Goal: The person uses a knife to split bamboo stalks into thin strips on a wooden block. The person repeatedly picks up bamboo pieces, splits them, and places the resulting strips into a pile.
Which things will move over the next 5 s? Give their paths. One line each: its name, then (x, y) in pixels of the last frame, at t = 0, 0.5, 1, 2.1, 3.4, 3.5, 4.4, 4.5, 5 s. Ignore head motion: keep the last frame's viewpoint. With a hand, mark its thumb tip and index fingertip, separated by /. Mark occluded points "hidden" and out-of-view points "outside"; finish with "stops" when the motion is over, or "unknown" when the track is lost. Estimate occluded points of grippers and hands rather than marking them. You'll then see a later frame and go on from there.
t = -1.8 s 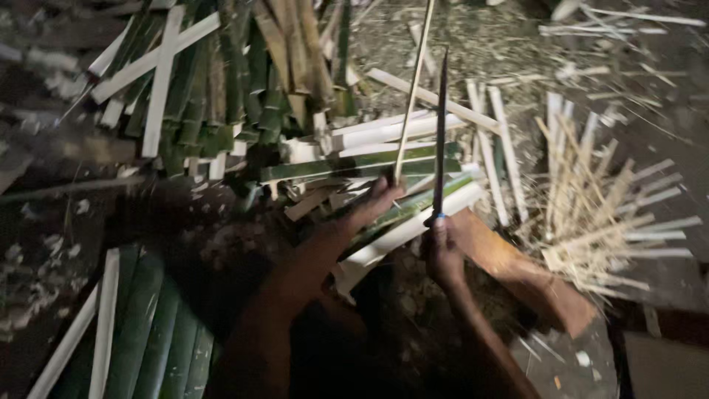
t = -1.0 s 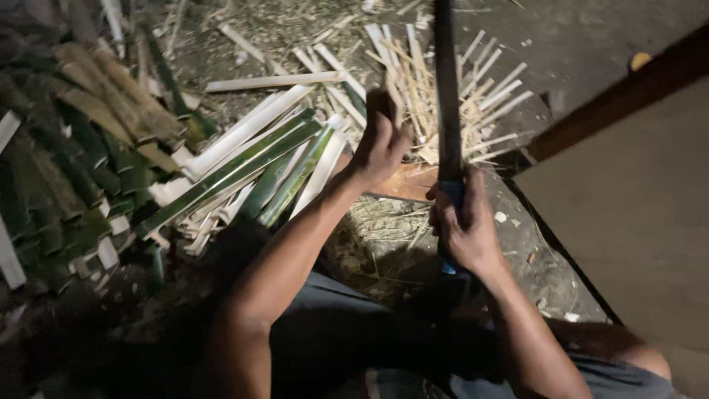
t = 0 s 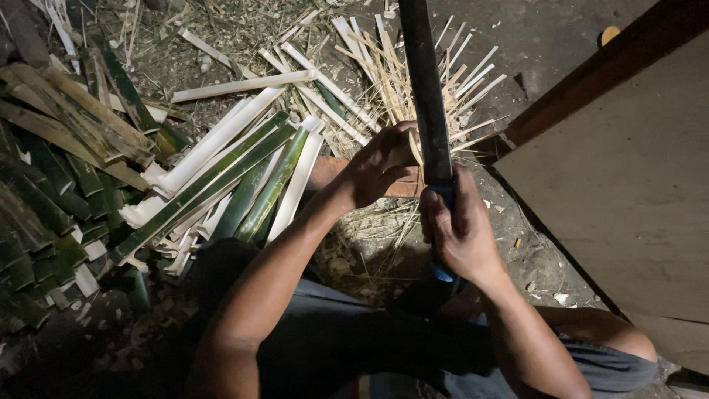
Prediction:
long knife with blue handle: (430, 122) (424, 108) (422, 105) (381, 174) (370, 97) (388, 106) (426, 156) (418, 171) (370, 123)
pale tan bamboo slat: (408, 150) (411, 149) (402, 151) (377, 130) (325, 126) (330, 124) (327, 123) (332, 130) (350, 138)
left hand: (416, 170)/(426, 128) (414, 164)/(420, 129) (384, 156)/(387, 95) (355, 88)/(371, 69) (319, 87)/(323, 98) (320, 83)/(327, 95) (324, 86)/(317, 79) (319, 73)/(326, 63) (359, 105)/(349, 94)
right hand: (436, 200)/(436, 172) (451, 198)/(465, 179) (455, 187)/(469, 150) (387, 198)/(400, 195) (382, 175)/(386, 171) (377, 180)/(382, 176) (424, 200)/(434, 197) (416, 207)/(426, 199) (398, 202)/(388, 205)

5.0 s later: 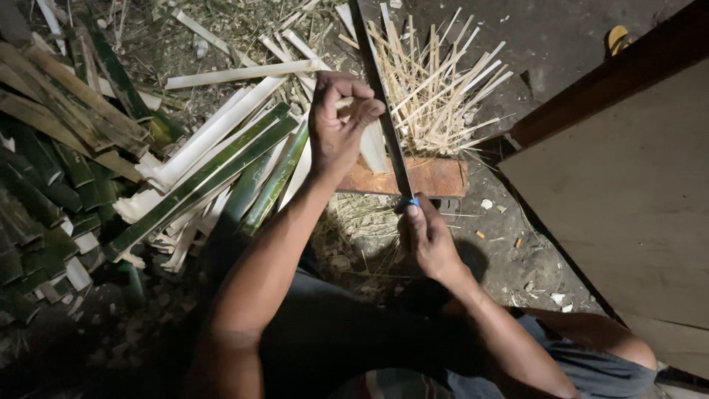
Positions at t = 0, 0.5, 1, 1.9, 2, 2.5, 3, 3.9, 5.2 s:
long knife with blue handle: (385, 122) (392, 172) (392, 173) (376, 134) (374, 128) (378, 144) (384, 168) (426, 154) (370, 171)
pale tan bamboo slat: (367, 139) (361, 141) (358, 135) (362, 126) (365, 126) (364, 130) (358, 121) (352, 91) (317, 136)
left hand: (377, 104)/(367, 92) (357, 99)/(347, 94) (344, 93)/(334, 91) (377, 92)/(377, 75) (385, 97)/(377, 85) (382, 98)/(371, 85) (355, 74)/(334, 60) (336, 89)/(340, 79) (296, 88)/(311, 100)
right hand: (413, 205)/(401, 207) (408, 214)/(410, 221) (398, 206)/(398, 210) (399, 212)/(389, 220) (398, 216)/(389, 218) (394, 208)/(388, 219) (387, 205)/(387, 210) (432, 196)/(428, 211) (382, 214)/(385, 224)

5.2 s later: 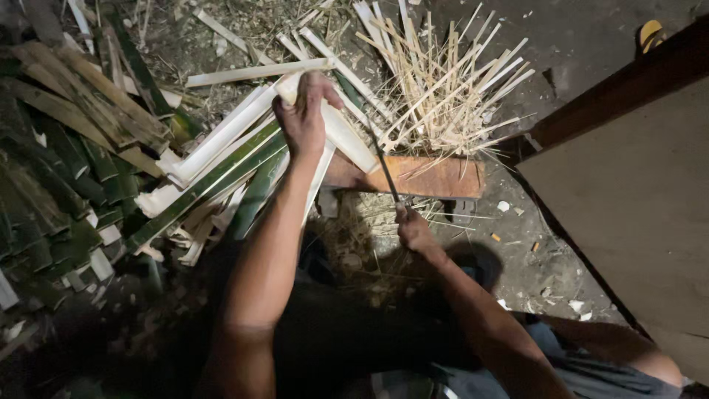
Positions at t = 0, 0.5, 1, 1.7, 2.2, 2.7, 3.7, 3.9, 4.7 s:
long knife with blue handle: (384, 166) (386, 176) (380, 157) (384, 174) (357, 167) (286, 172) (305, 153) (321, 149) (490, 127)
pale tan bamboo slat: (336, 129) (342, 129) (352, 114) (316, 105) (289, 100) (185, 153) (52, 146) stops
bamboo slat with white inner face: (318, 177) (318, 177) (318, 177) (318, 177) (318, 177) (318, 177) (259, 200) (265, 191) (437, 145)
left hand: (314, 80)/(329, 93) (321, 85)/(338, 94) (368, 100)/(344, 72) (336, 108)/(317, 97) (326, 158)/(314, 143) (247, 187)/(236, 183) (314, 206)/(309, 197) (312, 196)/(308, 182) (438, 152)/(424, 105)
right hand: (395, 209)/(398, 220) (396, 211)/(400, 222) (394, 210)/(394, 220) (392, 209)/(391, 226) (376, 207)/(374, 223) (319, 207)/(324, 221) (337, 197)/(341, 207) (352, 195)/(356, 207) (486, 209)/(494, 175)

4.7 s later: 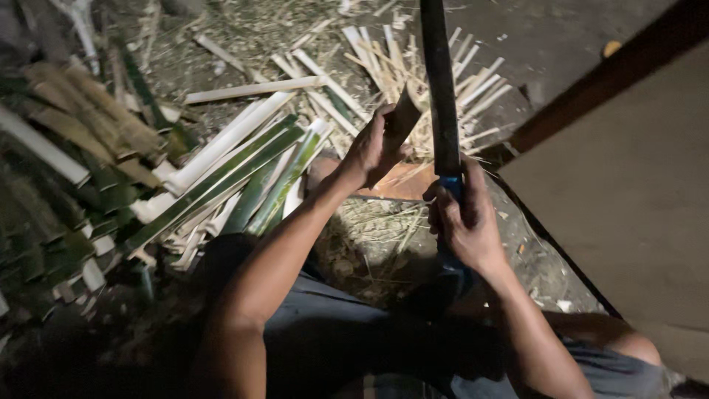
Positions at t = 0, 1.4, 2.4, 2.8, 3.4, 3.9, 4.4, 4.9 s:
long knife with blue handle: (443, 116) (435, 107) (418, 101) (425, 88) (385, 106) (375, 167) (360, 98) (370, 138)
bamboo slat with white inner face: (397, 133) (408, 162) (410, 156) (406, 153) (398, 137) (367, 123) (373, 128) (354, 131)
left hand: (408, 148)/(392, 105) (385, 153)/(415, 137) (405, 164)/(410, 134) (401, 115)/(374, 67) (348, 16)/(349, 36) (359, 79)/(375, 71) (375, 80)/(386, 75) (337, 89)/(347, 92)
right hand: (443, 191)/(450, 161) (445, 193)/(442, 177) (444, 189)/(454, 167) (454, 159)/(461, 143) (440, 177)/(443, 169) (382, 191)/(388, 187) (387, 180)/(391, 173) (382, 182)/(389, 175)

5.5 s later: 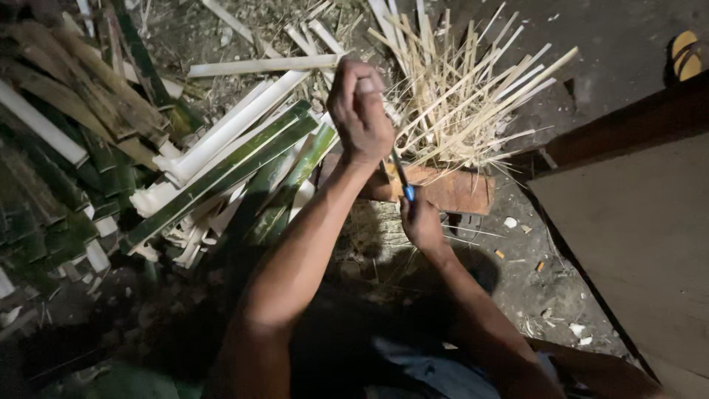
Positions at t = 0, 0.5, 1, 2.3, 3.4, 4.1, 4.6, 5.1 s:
long knife with blue handle: (393, 158) (390, 165) (455, 166) (399, 144) (395, 185) (402, 149) (409, 197) (414, 185)
bamboo slat with white inner face: (371, 127) (376, 134) (377, 134) (387, 153) (376, 147) (383, 142) (343, 84) (376, 112)
left hand: (369, 79)/(378, 85) (378, 75)/(377, 77) (367, 66)/(360, 49) (399, 111)/(388, 107) (393, 112)/(384, 105) (399, 99)/(386, 91) (366, 113)/(326, 88) (395, 139)/(394, 133)
right hand: (405, 206)/(414, 201) (409, 213)/(416, 204) (458, 223)/(469, 219) (417, 222)/(411, 232) (408, 227)/(408, 236) (406, 210)/(403, 218) (415, 225)/(415, 238) (421, 222)/(417, 238)

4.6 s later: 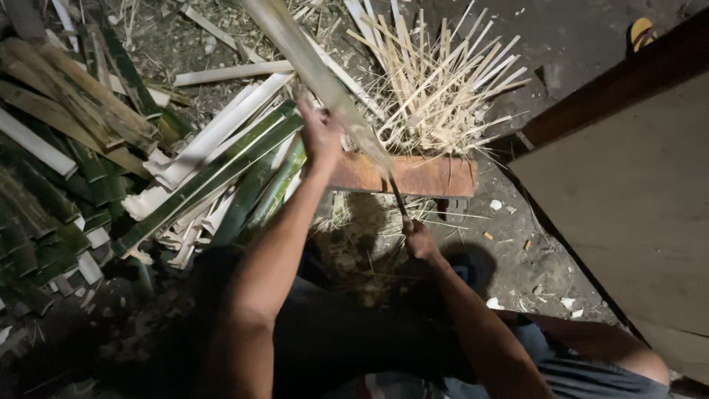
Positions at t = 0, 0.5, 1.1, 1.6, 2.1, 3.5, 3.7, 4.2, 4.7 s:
long knife with blue handle: (395, 191) (399, 179) (380, 167) (375, 154) (364, 135) (350, 168) (314, 172) (242, 201) (227, 186)
bamboo slat with white inner face: (319, 80) (355, 106) (336, 132) (341, 137) (344, 123) (273, 101) (206, 131) (115, 164) (87, 131)
left hand: (343, 106)/(304, 85) (374, 131)/(373, 126) (328, 94)/(340, 101) (336, 103)/(341, 116) (357, 107)/(320, 70) (315, 158)/(296, 143) (283, 187)/(256, 174) (171, 205)/(135, 207) (230, 215)/(227, 206)
right hand: (404, 217)/(405, 231) (409, 213)/(407, 230) (387, 207)/(391, 216) (396, 214)/(396, 223) (388, 212)/(385, 221) (371, 211)/(372, 226) (344, 213)/(346, 228) (287, 231)/(294, 239) (270, 223)/(283, 234)

